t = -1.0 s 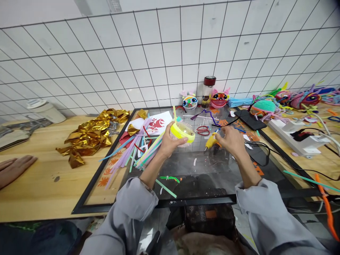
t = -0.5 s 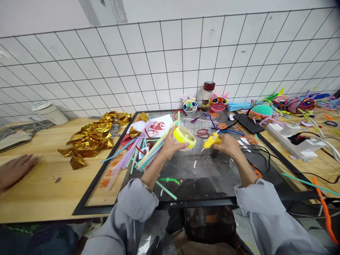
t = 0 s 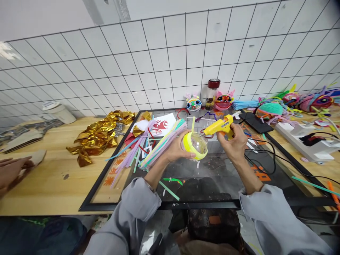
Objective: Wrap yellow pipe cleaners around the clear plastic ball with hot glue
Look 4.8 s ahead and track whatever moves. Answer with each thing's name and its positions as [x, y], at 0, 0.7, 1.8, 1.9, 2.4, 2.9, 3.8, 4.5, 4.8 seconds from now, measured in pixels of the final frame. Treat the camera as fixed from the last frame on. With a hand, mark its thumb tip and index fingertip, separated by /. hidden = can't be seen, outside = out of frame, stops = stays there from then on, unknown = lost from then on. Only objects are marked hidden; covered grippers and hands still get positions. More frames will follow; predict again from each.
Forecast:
left hand: [197, 157]/[193, 132] [198, 163]/[197, 135] stops

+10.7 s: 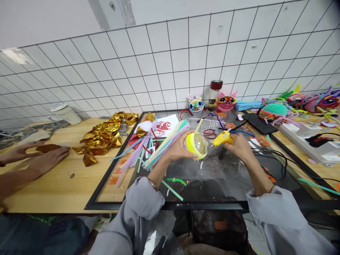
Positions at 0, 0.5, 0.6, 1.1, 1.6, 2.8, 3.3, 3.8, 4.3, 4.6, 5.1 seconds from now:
clear plastic ball wrapped with yellow pipe cleaners: [196, 145] [190, 139] [191, 140] [193, 141] [195, 144] stops
yellow hot glue gun: [223, 138] [218, 143] [218, 144] [218, 144] [233, 148] stops
left hand: [199, 158]/[196, 131] [195, 151]/[189, 127] [195, 151]/[189, 127] [196, 152]/[191, 128] [198, 157]/[194, 131] [198, 159]/[196, 135] stops
right hand: [224, 143]/[227, 140] [222, 147]/[224, 146] [222, 147]/[224, 145] [225, 140]/[226, 135] [221, 133]/[217, 131] [205, 137]/[201, 139] [203, 139]/[199, 140] [202, 140]/[197, 141] stops

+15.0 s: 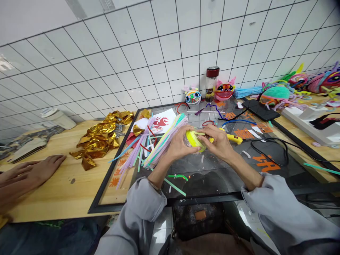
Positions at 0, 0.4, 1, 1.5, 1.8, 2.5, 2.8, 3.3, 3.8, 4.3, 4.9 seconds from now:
clear plastic ball wrapped with yellow pipe cleaners: [194, 140] [192, 139] [186, 134] [188, 135] [191, 137] [192, 140] stops
yellow hot glue gun: [232, 138] [232, 138] [219, 136] [222, 122] [211, 112] [210, 119] stops
left hand: [199, 149]/[193, 131] [196, 144]/[189, 128] [188, 135]/[178, 124] [190, 137]/[181, 126] [193, 141]/[186, 128] [194, 144]/[188, 128] stops
right hand: [199, 137]/[195, 134] [215, 122]/[213, 122] [220, 139]/[227, 134] [222, 128]/[227, 122] [213, 120]/[217, 116] [210, 125]/[215, 121] [210, 125]/[215, 121] [209, 126]/[214, 123] [209, 126]/[214, 124] [210, 127]/[215, 126] [209, 127]/[217, 128]

